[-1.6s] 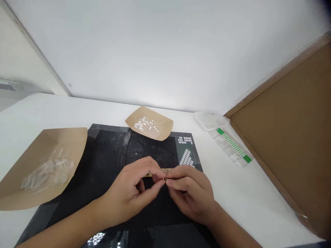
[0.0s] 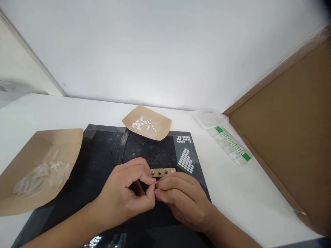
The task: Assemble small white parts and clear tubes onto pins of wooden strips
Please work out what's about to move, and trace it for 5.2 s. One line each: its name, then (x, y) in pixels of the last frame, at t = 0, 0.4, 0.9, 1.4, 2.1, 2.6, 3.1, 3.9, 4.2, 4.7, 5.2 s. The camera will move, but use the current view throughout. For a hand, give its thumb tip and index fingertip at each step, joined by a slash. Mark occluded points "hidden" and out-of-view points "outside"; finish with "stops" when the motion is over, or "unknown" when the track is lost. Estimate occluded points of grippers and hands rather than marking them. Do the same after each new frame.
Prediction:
small metal pin piece with white pad: (156, 185) (154, 187) (154, 189) (158, 187) (156, 188) (156, 189) (160, 185) (160, 183) (160, 190) (163, 185) (163, 182)
left hand: (152, 185)/(150, 188) (151, 187)/(147, 192) (150, 187)/(145, 193) (153, 185)/(152, 188) (151, 185)/(148, 191) (158, 190)/(150, 191) (161, 189)/(159, 186) (156, 187)/(159, 188) (155, 185)/(161, 187) (155, 187)/(161, 192) (157, 184)/(161, 187)
right hand: (162, 195)/(158, 201) (161, 196)/(157, 202) (157, 201)/(158, 203) (158, 201)/(163, 200) (156, 199)/(159, 200) (156, 200)/(162, 199) (163, 192)/(161, 206) (161, 190)/(160, 200) (156, 198)/(160, 184) (162, 196)/(160, 197) (166, 186)/(165, 191)

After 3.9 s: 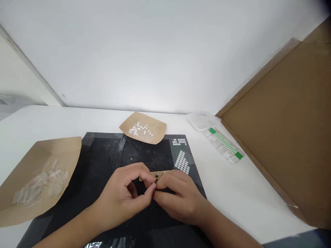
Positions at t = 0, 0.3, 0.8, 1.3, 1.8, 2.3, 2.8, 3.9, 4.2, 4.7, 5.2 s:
small metal pin piece with white pad: (156, 184) (155, 190) (158, 185) (159, 182) (159, 180) (154, 179) (153, 183) (150, 189) (151, 189) (153, 188) (153, 188)
left hand: (152, 187)/(155, 188) (151, 186)/(156, 186) (151, 187)/(156, 191) (153, 184)/(156, 187) (153, 182)/(158, 182) (154, 181)/(151, 184) (151, 189)/(148, 189) (149, 196)/(147, 193) (152, 197)/(147, 193) (155, 189)/(151, 191) (156, 191)/(151, 191)
right hand: (156, 190)/(156, 200) (153, 197)/(156, 184) (158, 195)/(156, 198) (161, 186)/(161, 190) (161, 182)/(160, 185) (159, 182)/(157, 186) (157, 185)/(156, 191) (154, 192)/(154, 195) (155, 192)/(154, 196) (157, 191)/(157, 197) (157, 190)/(157, 196)

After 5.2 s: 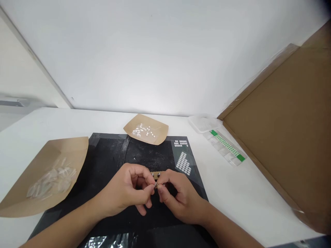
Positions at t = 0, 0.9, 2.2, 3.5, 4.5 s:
small metal pin piece with white pad: (156, 186) (156, 184) (160, 182) (162, 182) (160, 183)
left hand: (158, 189)/(153, 189) (158, 188)/(152, 190) (157, 184)/(160, 184) (156, 186)/(160, 189) (159, 187)/(160, 184)
right hand: (159, 188)/(159, 194) (159, 185)/(161, 191) (164, 180)/(161, 179) (163, 184)/(159, 182) (169, 182)/(165, 188)

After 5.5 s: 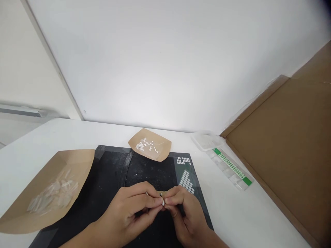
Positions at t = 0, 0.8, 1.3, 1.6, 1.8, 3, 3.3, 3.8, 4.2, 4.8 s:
small metal pin piece with white pad: (163, 203) (160, 207) (161, 212) (162, 217) (163, 220) (163, 199) (160, 202) (159, 206) (158, 209) (156, 211)
left hand: (156, 207)/(165, 207) (155, 209)/(157, 210) (157, 214)/(161, 212) (158, 215)/(160, 218) (156, 211)/(158, 214) (154, 201)/(160, 204) (153, 203)/(160, 204) (152, 205)/(157, 210) (151, 206)/(154, 214) (150, 214)/(147, 219)
right hand: (171, 204)/(167, 207) (166, 209)/(165, 216) (159, 220)/(167, 226) (157, 231)/(165, 230) (170, 241)/(177, 228) (162, 206)/(161, 203) (160, 208)/(164, 208) (159, 213)/(162, 211) (157, 217)/(163, 214) (157, 219)/(161, 219)

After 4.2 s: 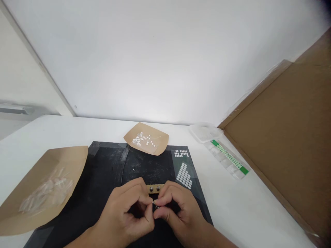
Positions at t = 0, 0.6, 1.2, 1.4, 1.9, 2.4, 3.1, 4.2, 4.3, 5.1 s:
small metal pin piece with white pad: (155, 203) (153, 205) (157, 202) (156, 201) (155, 200) (153, 201) (156, 199) (160, 199) (160, 198) (158, 202)
left hand: (148, 201)/(150, 208) (147, 208)/(144, 214) (150, 204)/(153, 205) (149, 201)/(153, 204) (149, 200)/(149, 206) (147, 202)/(147, 209) (151, 204)/(150, 204) (155, 198)/(158, 202) (155, 198)/(158, 202) (157, 199)/(156, 207)
right hand: (154, 211)/(160, 208) (153, 213)/(158, 212) (156, 211)/(162, 209) (156, 211)/(162, 209) (153, 207)/(159, 208) (152, 208)/(158, 207) (157, 203)/(162, 204) (161, 206)/(165, 205) (161, 205)/(165, 205) (160, 203)/(160, 197)

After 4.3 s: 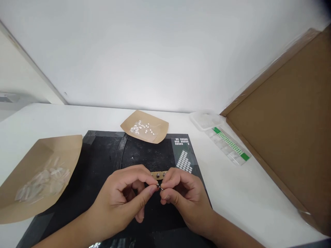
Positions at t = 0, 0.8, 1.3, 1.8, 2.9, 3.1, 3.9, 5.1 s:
small metal pin piece with white pad: (160, 187) (157, 190) (157, 188) (158, 187) (171, 173) (172, 172) (178, 160) (173, 174)
left hand: (154, 186)/(158, 190) (156, 188)/(155, 194) (155, 184)/(152, 193) (157, 184)/(153, 190) (133, 134)/(133, 135) (139, 124)/(140, 126) (152, 163)/(158, 155) (150, 178)/(152, 174)
right hand: (160, 194)/(165, 193) (159, 191)/(159, 186) (158, 193)/(155, 190) (159, 192)/(157, 187) (171, 175)/(168, 172) (172, 176)/(169, 173) (179, 161)/(178, 162) (178, 174)/(174, 175)

